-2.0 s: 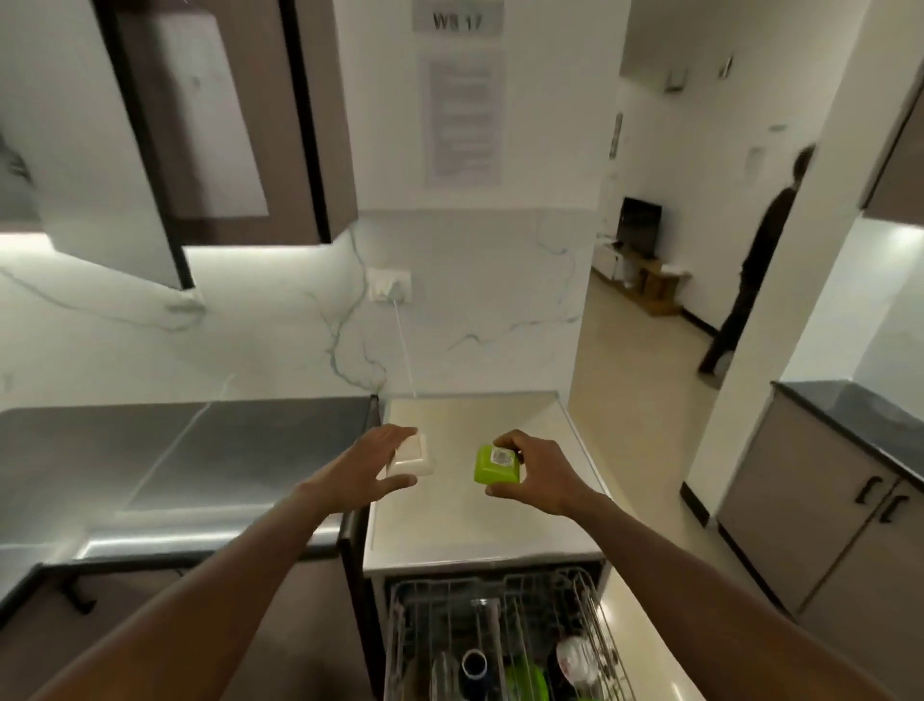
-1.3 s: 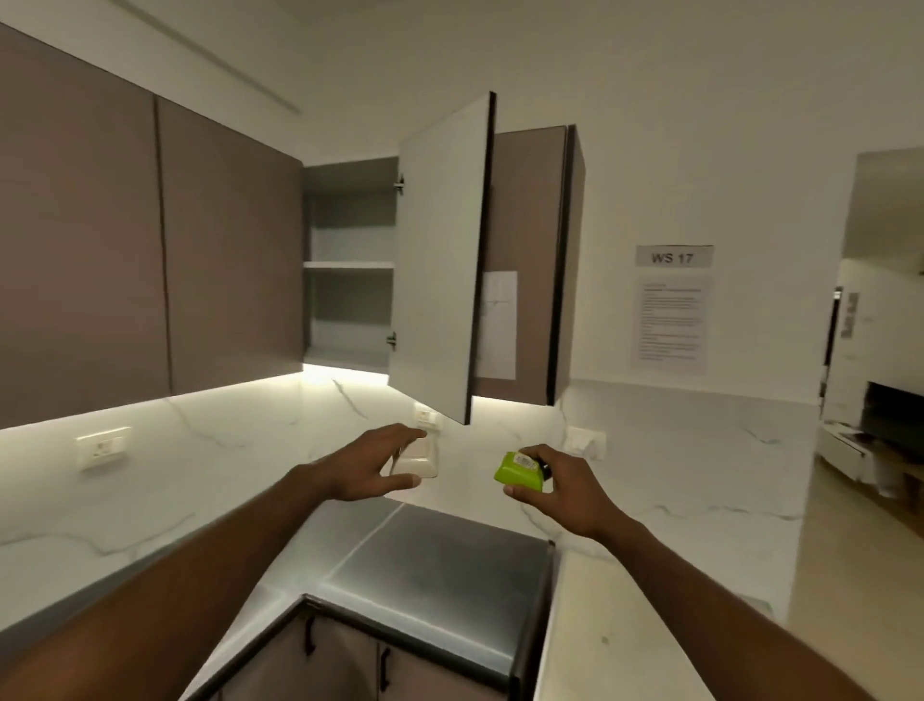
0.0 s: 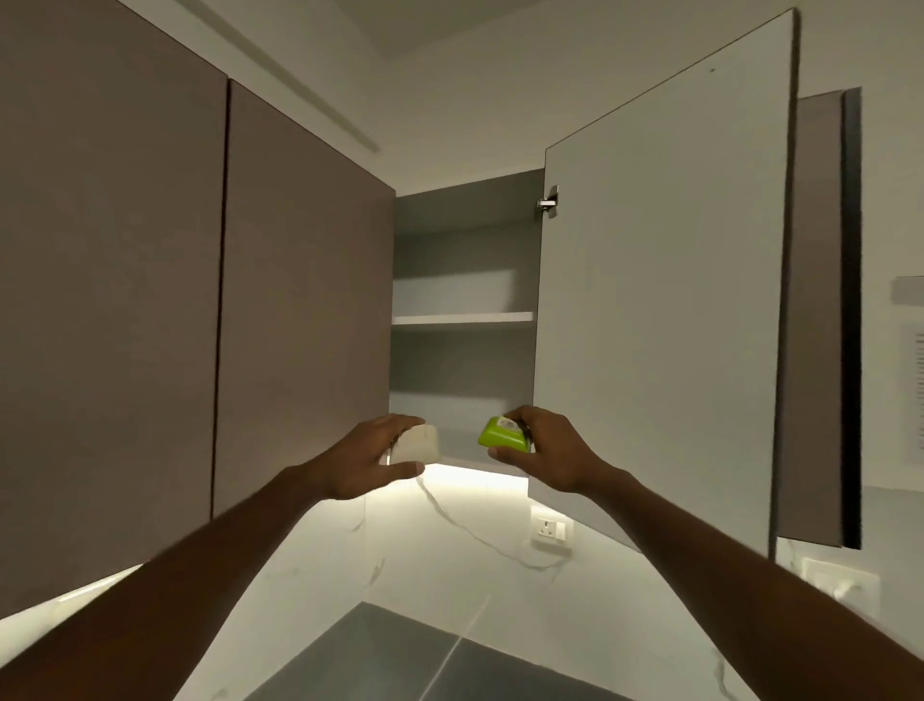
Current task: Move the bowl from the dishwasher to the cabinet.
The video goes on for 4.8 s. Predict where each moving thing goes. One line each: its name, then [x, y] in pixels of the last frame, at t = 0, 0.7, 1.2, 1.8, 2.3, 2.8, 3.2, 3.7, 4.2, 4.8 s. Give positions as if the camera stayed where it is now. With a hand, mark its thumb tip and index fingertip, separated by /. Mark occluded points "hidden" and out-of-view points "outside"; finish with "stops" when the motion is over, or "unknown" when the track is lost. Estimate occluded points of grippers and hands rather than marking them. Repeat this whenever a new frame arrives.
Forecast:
small white square bowl: [414, 445] [432, 325] [448, 298] [459, 312] [460, 312] [459, 312] [459, 312] [459, 312] [459, 312] hidden
small lime green square bowl: [504, 435] [475, 322] [496, 299] [489, 310] [488, 310] [489, 309] [489, 309] [489, 309] [489, 309] hidden
left hand: [422, 466]/[424, 429] [438, 333]/[436, 319] [454, 301]/[457, 287] [456, 314]/[469, 307] [461, 310]/[463, 291] [459, 307]/[455, 284] [452, 328]/[443, 299] [460, 431]/[449, 382] [494, 612]/[477, 531] outside
right hand: [491, 451]/[506, 429] [468, 328]/[473, 307] [487, 304]/[490, 295] [487, 307]/[484, 303] [477, 311]/[484, 296] [476, 310]/[499, 296] [481, 315]/[491, 286] [491, 421]/[504, 384] [523, 625]/[537, 572] outside

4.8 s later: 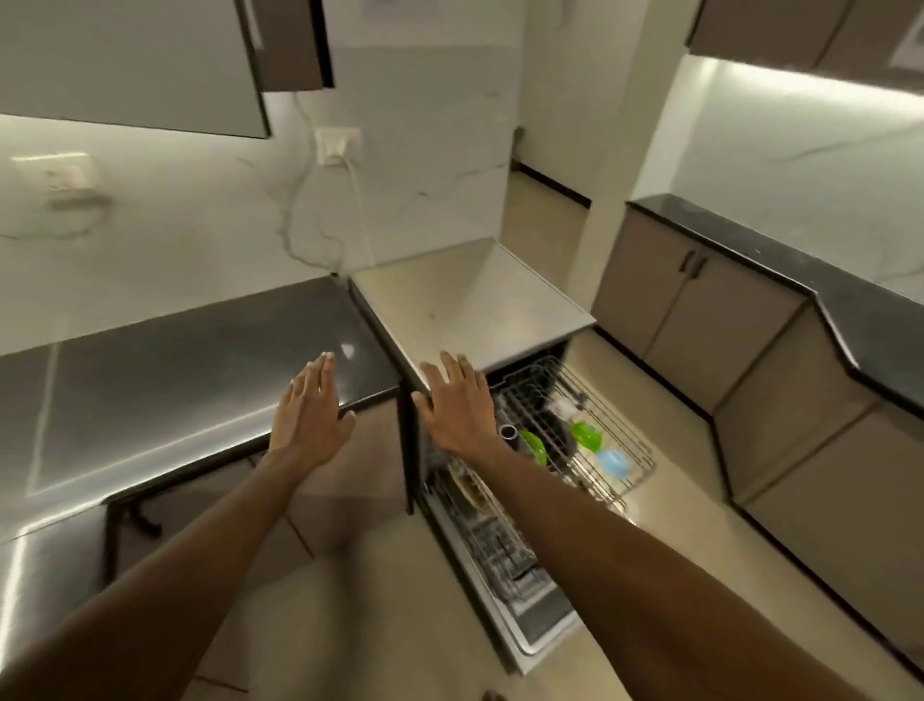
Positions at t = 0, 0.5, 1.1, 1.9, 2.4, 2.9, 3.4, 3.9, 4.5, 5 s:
round green bowl: [585, 435] [585, 435] [585, 435] [585, 435] [585, 435] [590, 432] [559, 408] [523, 350] [418, 253] [0, 122]
light blue bowl: [614, 463] [614, 463] [614, 463] [614, 463] [614, 463] [607, 464] [592, 420] [569, 339] [517, 224] [286, 122]
left hand: [351, 416]/[327, 358] [532, 430]/[513, 380] [582, 425]/[564, 385] [590, 419]/[570, 392] [588, 441]/[575, 414] [600, 445]/[581, 416] [581, 418]/[549, 398] [550, 365]/[508, 337] [461, 274]/[405, 248] [127, 160]/outside
right hand: [418, 393]/[426, 366] [606, 431]/[611, 410] [638, 427]/[638, 407] [626, 438]/[621, 420] [621, 474]/[605, 450] [620, 474]/[599, 446] [595, 440]/[590, 406] [569, 360]/[568, 329] [526, 256]/[501, 210] [285, 183]/[274, 98]

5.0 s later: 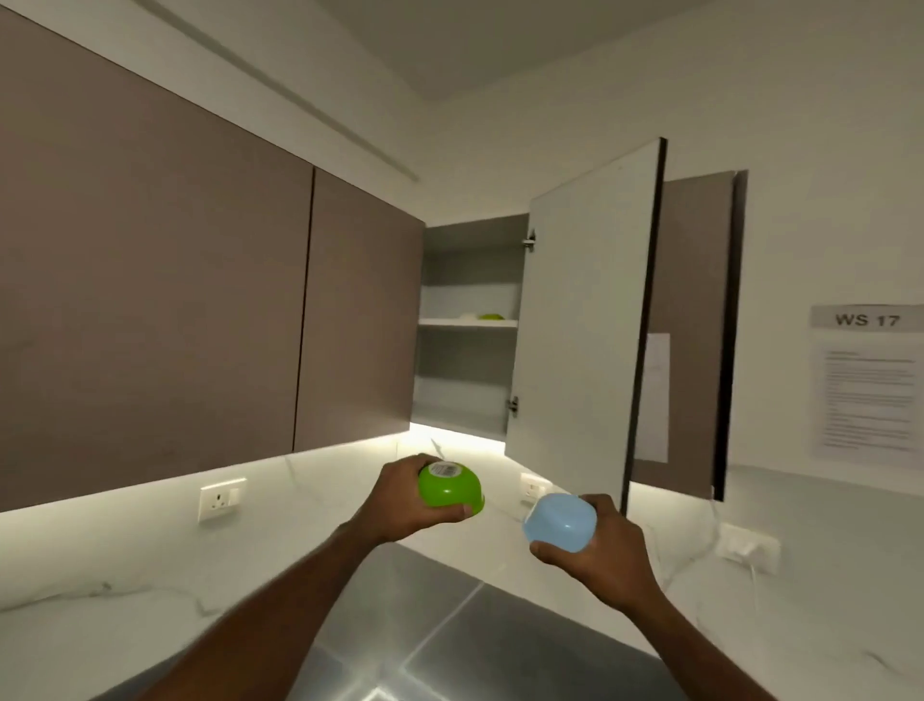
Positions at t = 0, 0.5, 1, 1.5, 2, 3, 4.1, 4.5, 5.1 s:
round green bowl: [450, 487] [387, 430] [419, 412] [444, 398] [471, 409] stops
light blue bowl: [560, 522] [471, 449] [473, 423] [484, 411] [504, 416] [501, 422] [501, 422] hidden hidden
left hand: [470, 513]/[448, 475] [400, 446]/[389, 422] [431, 424]/[419, 406] [455, 405]/[440, 389] [477, 413]/[470, 405] [474, 414]/[455, 389] [493, 584]/[483, 548] outside outside
right hand: [533, 553]/[570, 506] [442, 459]/[480, 439] [450, 429]/[481, 416] [462, 409]/[499, 401] [483, 411]/[514, 409] [470, 414]/[501, 396] [506, 591]/[536, 572] outside outside

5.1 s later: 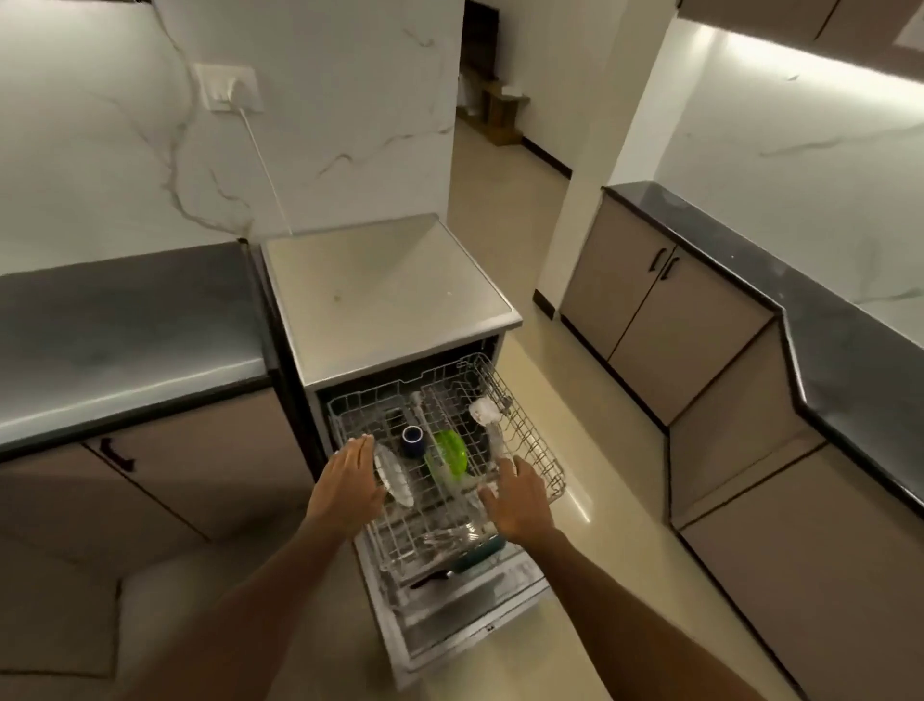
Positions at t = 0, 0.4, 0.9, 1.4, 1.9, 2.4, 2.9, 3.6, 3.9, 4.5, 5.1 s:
dark blue mug: [413, 441] [413, 441] [413, 441] [413, 441] [416, 437] [413, 397] [374, 264] outside outside hidden outside
white floral bowl: [485, 411] [485, 411] [485, 411] [485, 411] [479, 414] [466, 376] [457, 238] outside outside outside outside
left hand: [384, 481]/[367, 432] [408, 471]/[383, 430] [428, 425]/[404, 392] [434, 436]/[415, 406] [432, 443]/[412, 427] [436, 402]/[418, 392] [411, 270]/[368, 253] outside unknown
right hand: [480, 485]/[499, 461] [513, 465]/[521, 444] [506, 414]/[507, 390] [489, 428]/[477, 392] [485, 423]/[469, 392] [468, 397]/[463, 359] [460, 266]/[453, 218] [232, 38]/outside outside outside outside

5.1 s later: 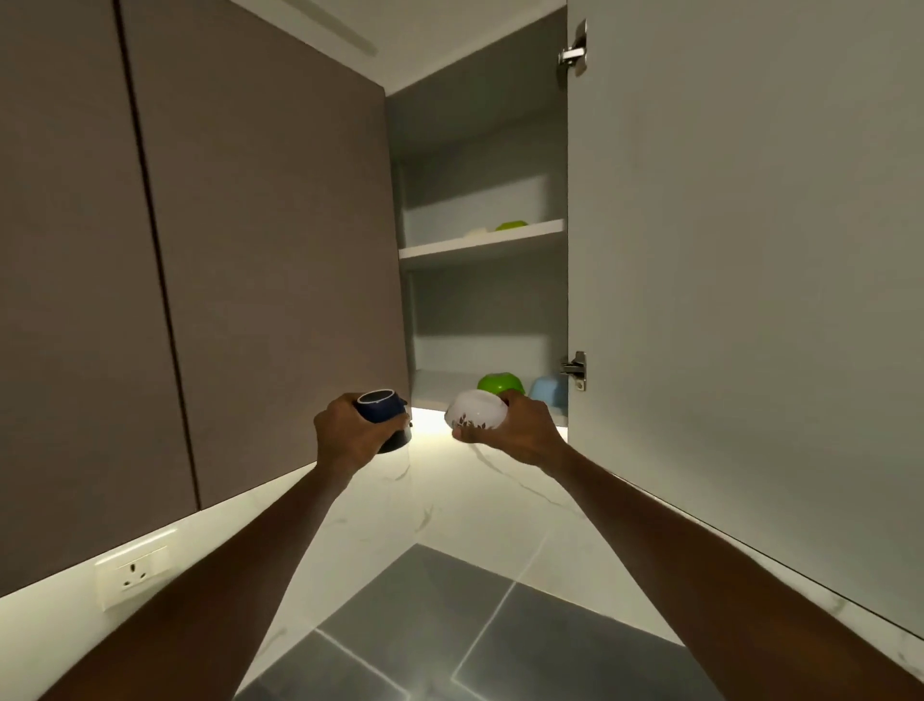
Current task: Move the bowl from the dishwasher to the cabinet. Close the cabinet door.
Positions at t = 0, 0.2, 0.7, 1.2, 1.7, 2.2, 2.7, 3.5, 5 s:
dark blue mug: [383, 416] [403, 394] [441, 356] [437, 367] [437, 369] stops
white floral bowl: [475, 411] [471, 385] [466, 336] [459, 373] [459, 379] [462, 380] stops
left hand: [411, 417]/[378, 400] [427, 396]/[401, 381] [459, 366]/[439, 354] [453, 377]/[433, 367] [454, 379]/[429, 370] [453, 369]/[430, 369] [454, 357]/[435, 336] [447, 383]/[424, 347] [920, 376]/[876, 264]
right hand: [456, 432]/[491, 403] [453, 405]/[484, 374] [450, 344]/[482, 338] [451, 386]/[479, 366] [446, 387]/[473, 376] [452, 394]/[475, 377] [457, 380]/[479, 351] [465, 384]/[477, 349] outside

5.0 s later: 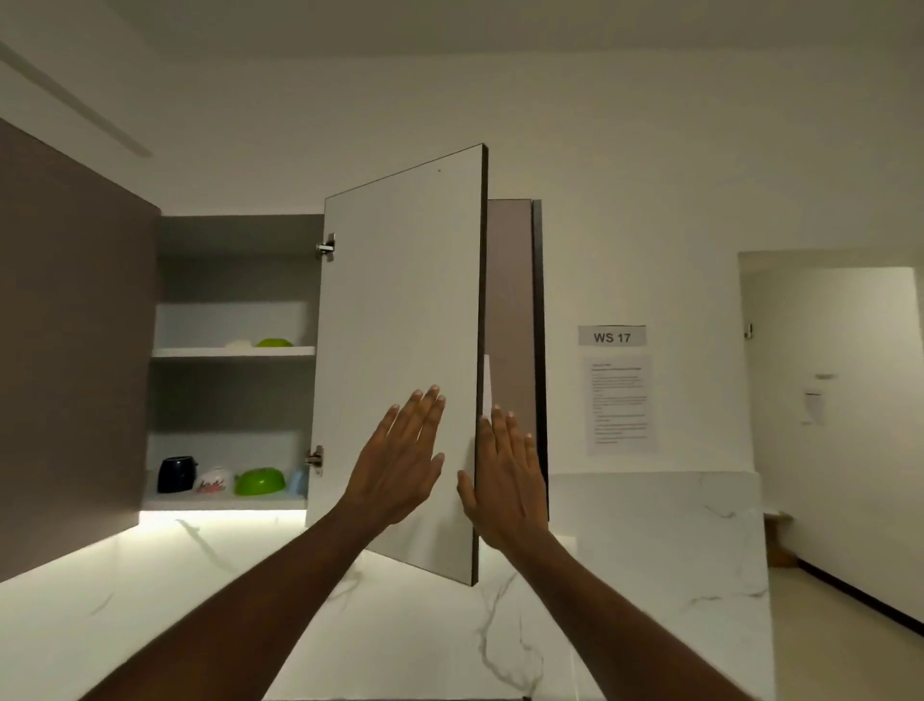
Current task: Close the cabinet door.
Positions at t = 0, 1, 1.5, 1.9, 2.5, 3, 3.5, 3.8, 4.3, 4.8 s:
brown cabinet door with grey inner side: [399, 361] [363, 344] [279, 334] [244, 339] [242, 346] [272, 354] [271, 376] [263, 382] [254, 395] [254, 395]
left hand: [445, 453]/[436, 404] [362, 445]/[352, 411] [164, 448]/[167, 419] [85, 450]/[78, 405] [123, 441]/[89, 402] [162, 452]/[146, 422] [175, 456]/[156, 429] stops
right hand: [459, 465]/[487, 416] [326, 505]/[338, 496] [145, 515]/[194, 452] [56, 514]/[126, 449] [132, 445]/[146, 405] [172, 454]/[184, 420] stops

